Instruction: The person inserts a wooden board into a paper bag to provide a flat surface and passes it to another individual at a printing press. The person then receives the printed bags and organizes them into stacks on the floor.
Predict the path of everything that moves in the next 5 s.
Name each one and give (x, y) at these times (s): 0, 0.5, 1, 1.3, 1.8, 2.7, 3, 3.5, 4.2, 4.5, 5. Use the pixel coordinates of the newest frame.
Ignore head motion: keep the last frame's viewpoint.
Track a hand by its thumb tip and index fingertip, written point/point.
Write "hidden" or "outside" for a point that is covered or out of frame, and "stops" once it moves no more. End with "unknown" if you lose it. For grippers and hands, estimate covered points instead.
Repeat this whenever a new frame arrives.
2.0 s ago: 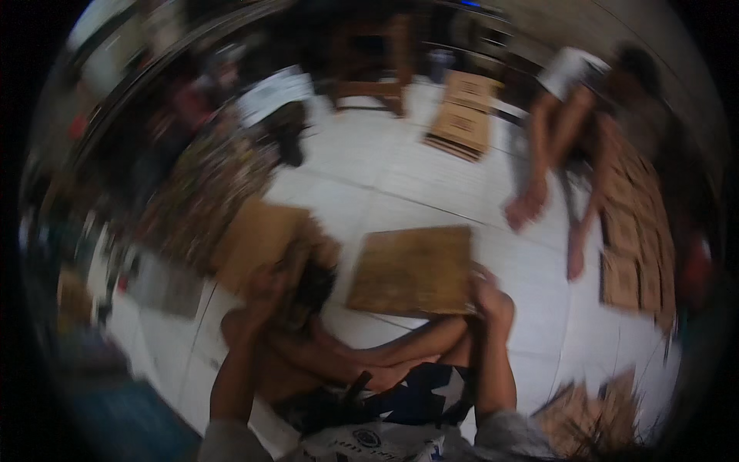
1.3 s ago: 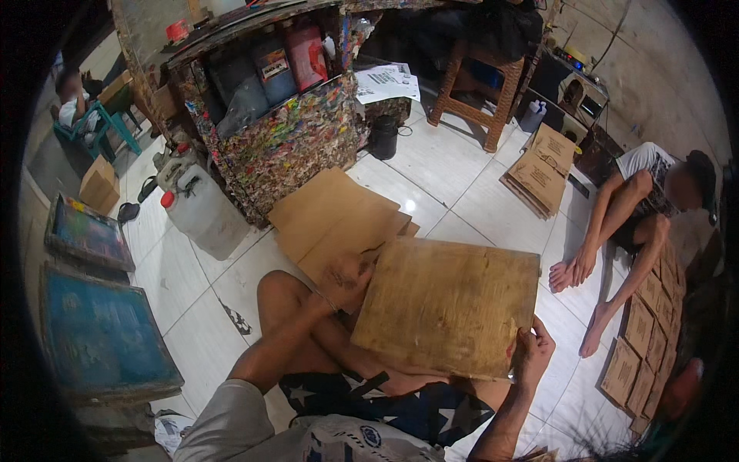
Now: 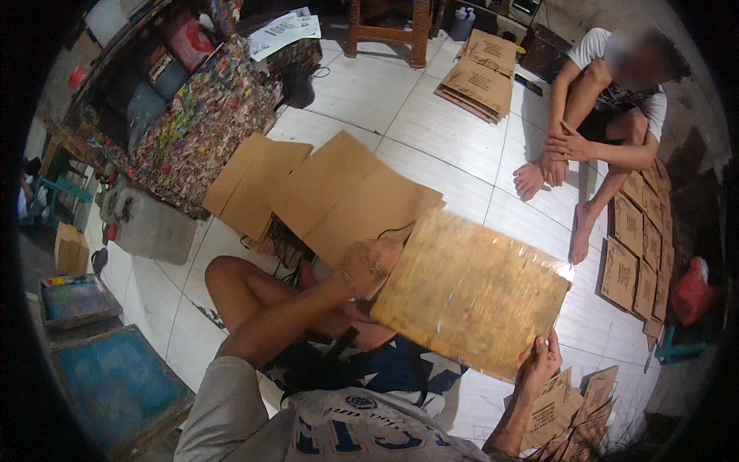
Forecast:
worn brown wooden board: (473, 293) (476, 299) (472, 296) (477, 298) (478, 307) (479, 303) (479, 307) (484, 306) (480, 308) (466, 312) (499, 298)
brown paper bag with cord handles: (350, 206) (353, 234) (356, 226) (353, 231) (355, 240) (357, 248) (357, 246) (356, 256) (358, 263) (383, 277) (416, 267)
left hand: (393, 271)/(395, 255) (395, 287)/(398, 276) (393, 284)/(392, 272) (387, 282)/(388, 269) (398, 285)/(392, 281) (396, 292)/(394, 285) (392, 292)/(396, 283) (400, 298)/(399, 292) (393, 311)/(394, 301) (416, 322)/(422, 316) (415, 288)/(404, 259)
right hand: (543, 331)/(546, 318) (544, 334)/(546, 321) (537, 335)/(540, 322) (541, 337)/(543, 325) (547, 332)/(548, 320) (544, 332)/(548, 320) (542, 342)/(546, 330) (539, 344)/(545, 327) (533, 339)/(533, 326) (498, 337)/(496, 326) (495, 318)/(494, 310)

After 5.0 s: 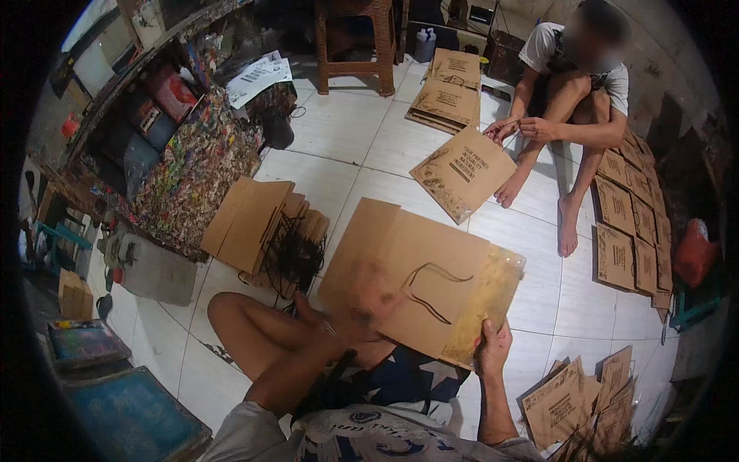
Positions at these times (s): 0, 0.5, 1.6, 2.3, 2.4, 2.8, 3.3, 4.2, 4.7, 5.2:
worn brown wooden board: (487, 300) (492, 278) hidden hidden hidden hidden hidden hidden hidden hidden
wooden board with yellow stain: hidden hidden hidden (441, 223) (441, 223) (441, 223) (441, 223) (410, 253) (390, 251) (385, 252)
brown paper bag with cord handles: (402, 281) (390, 275) (381, 290) (304, 151) (273, 99) (196, 4) (177, 29) hidden hidden hidden
left hand: (404, 301)/(390, 275) (333, 273)/(342, 272) (326, 291)/(335, 284) (235, 245)/(253, 232) (243, 248)/(262, 238) (265, 245)/(280, 236) (258, 264)/(279, 251) (342, 271)/(337, 257) (349, 262)/(340, 245) (260, 230)/(251, 227)
right hand: (486, 320)/(484, 313) (493, 299)/(489, 291) (458, 294)/(454, 284) (402, 161)/(391, 162) (371, 110)/(358, 107) outside (205, 50)/(209, 57) (415, 268)/(425, 256) (425, 241)/(438, 227) (420, 247)/(440, 227)

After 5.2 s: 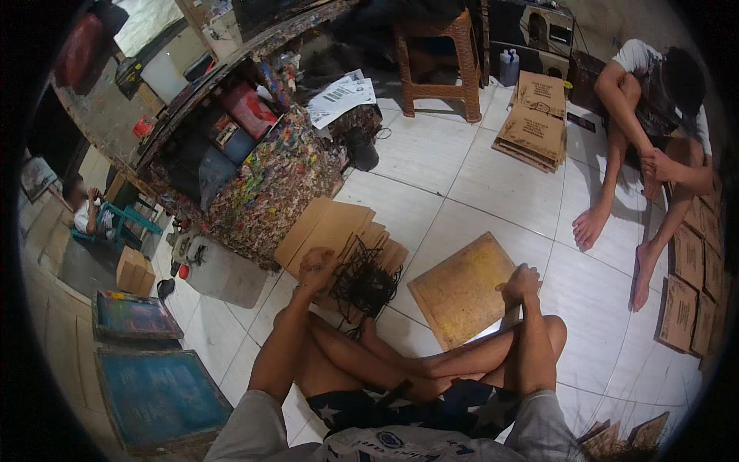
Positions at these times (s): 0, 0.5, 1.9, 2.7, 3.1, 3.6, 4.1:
wooden board with yellow stain: (464, 290) (468, 287) (583, 304) (543, 353) (540, 361) (530, 337) (557, 338)
brown paper bag with cord handles: (321, 236) (324, 255) (429, 307) (429, 322) (429, 328) (447, 317) (479, 304)
left hand: (339, 258)/(330, 252) (319, 251)/(315, 236) (466, 338)/(463, 327) (473, 345)/(467, 345) (474, 356)/(468, 354) (509, 385)/(514, 370) (448, 306)/(420, 269)
right hand: (500, 290)/(522, 271) (501, 292)/(524, 279) (622, 353)/(625, 340) (591, 371)/(596, 351) (587, 378)/(592, 363) (501, 386)/(512, 369) (524, 367)/(535, 353)

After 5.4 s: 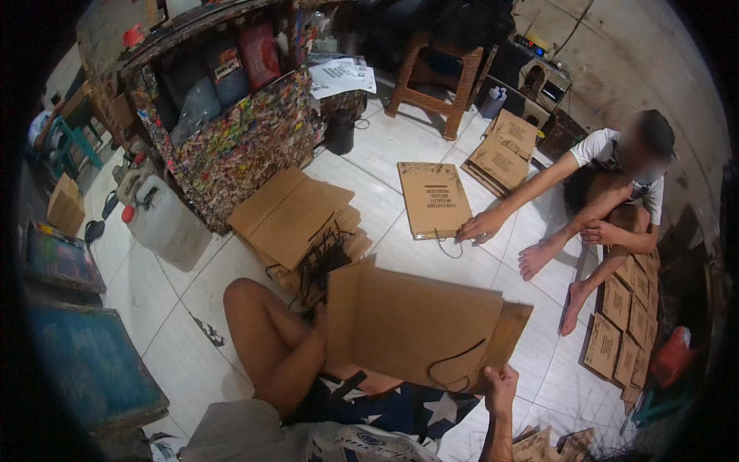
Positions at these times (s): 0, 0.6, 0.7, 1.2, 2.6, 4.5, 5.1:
worn brown wooden board: hidden hidden hidden hidden (555, 207) (420, 269) (429, 265)
brown paper bag with cord handles: (413, 326) (410, 334) (413, 337) (410, 324) (418, 40) hidden hidden
left hand: (341, 272)/(364, 272) (362, 313)/(369, 315) (365, 317)/(369, 318) (366, 313)/(367, 296) (301, 302)/(315, 301) (311, 277)/(279, 242) (296, 257)/(282, 242)
right hand: (486, 369)/(484, 361) (485, 364)/(480, 361) (478, 367)/(473, 361) (475, 344)/(473, 331) (468, 56)/(470, 58) (436, 287)/(440, 285) (381, 315)/(397, 290)

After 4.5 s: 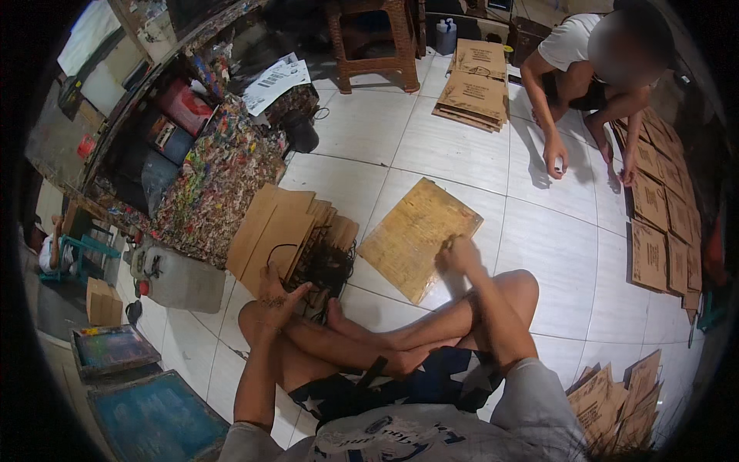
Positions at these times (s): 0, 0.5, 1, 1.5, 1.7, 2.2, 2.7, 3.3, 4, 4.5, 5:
worn brown wooden board: (419, 238) (423, 232) (465, 201) (495, 210) (509, 202) (560, 252) (530, 327) (523, 307) (502, 307) (528, 287) (515, 262)
brown paper bag with cord handles: (270, 238) (273, 232) (260, 254) (253, 263) (242, 269) (381, 273) (406, 268) (393, 279) (419, 280) (413, 279) (409, 295)
left hand: (306, 285)/(270, 262) (287, 271)/(274, 261) (321, 271)/(313, 259) (335, 272)/(328, 257) (317, 280)/(310, 265) (429, 310)/(420, 304) (439, 299)/(432, 298) (438, 308)/(436, 303) (461, 321)/(463, 309) (375, 293)/(382, 268) (367, 294)/(377, 288)
right hand: (444, 250)/(450, 246) (398, 295)/(406, 265) (458, 243)/(462, 226) (496, 193)/(502, 176) (549, 205)/(558, 191) (617, 280)/(620, 268) (600, 302)/(598, 288) (582, 293)/(583, 280) (511, 302)/(506, 296) (534, 288)/(527, 277) (516, 275)/(508, 267)

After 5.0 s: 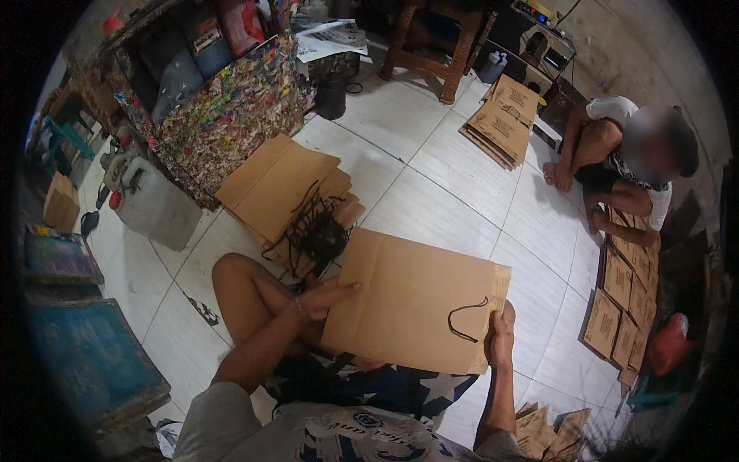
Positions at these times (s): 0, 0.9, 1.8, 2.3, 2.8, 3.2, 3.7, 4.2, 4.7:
worn brown wooden board: (497, 298) (495, 263) hidden hidden hidden hidden hidden hidden hidden
wooden board with yellow stain: hidden hidden hidden hidden hidden hidden (621, 210) (621, 210) (498, 236)
brown paper bag with cord handles: (410, 301) (414, 266) (214, 50) hidden hidden hidden hidden hidden hidden
brown paper bag with cord handles: (277, 186) (277, 186) (277, 186) (277, 186) (277, 186) (277, 186) (277, 186) (277, 186) (296, 182)
left hand: (359, 288)/(366, 283) (332, 275)/(343, 273) (190, 169)/(227, 146) (94, 376)/(128, 364) (120, 382)/(160, 372) (168, 406)/(221, 398) outside/(374, 452) (291, 217)/(283, 204) (302, 178)/(301, 164)
right hand: (502, 311)/(492, 301) (482, 291)/(478, 286) (448, 146)/(445, 127) (430, 3)/(432, 0) (420, 12)/(409, 18) (436, 276)/(434, 277) (417, 275)/(413, 277) (415, 268)/(429, 251) (412, 299)/(416, 288)

